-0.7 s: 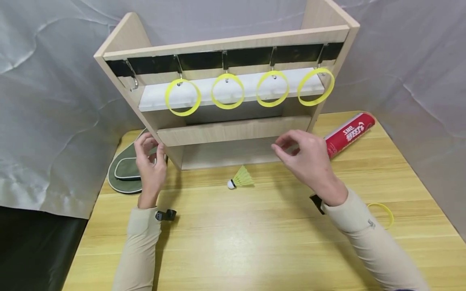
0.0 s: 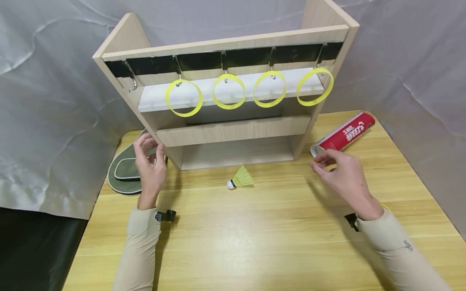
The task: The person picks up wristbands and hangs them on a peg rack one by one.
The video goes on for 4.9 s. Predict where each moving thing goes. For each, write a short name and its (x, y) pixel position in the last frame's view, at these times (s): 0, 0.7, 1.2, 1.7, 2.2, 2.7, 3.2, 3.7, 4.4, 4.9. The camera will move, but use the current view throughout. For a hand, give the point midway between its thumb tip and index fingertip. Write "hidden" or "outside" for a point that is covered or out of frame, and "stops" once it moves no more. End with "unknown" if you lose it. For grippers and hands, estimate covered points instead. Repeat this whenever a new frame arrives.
yellow wristband: (379, 216) (379, 216) (379, 216) (375, 218) (343, 206) (303, 192) (280, 184) (255, 179) (219, 180) (189, 168)
right hand: (314, 164) (358, 181) (382, 200) (377, 207) (351, 196) (319, 185) (296, 179) (273, 178) (239, 178) (208, 169)

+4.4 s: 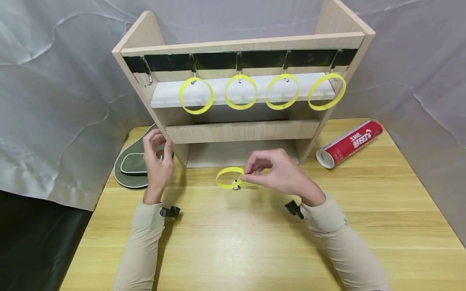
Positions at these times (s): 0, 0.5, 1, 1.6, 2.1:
yellow wristband: (231, 178) (202, 165) (171, 137) (141, 119) (138, 106)
right hand: (246, 178) (217, 167) (187, 141) (160, 122) (157, 112)

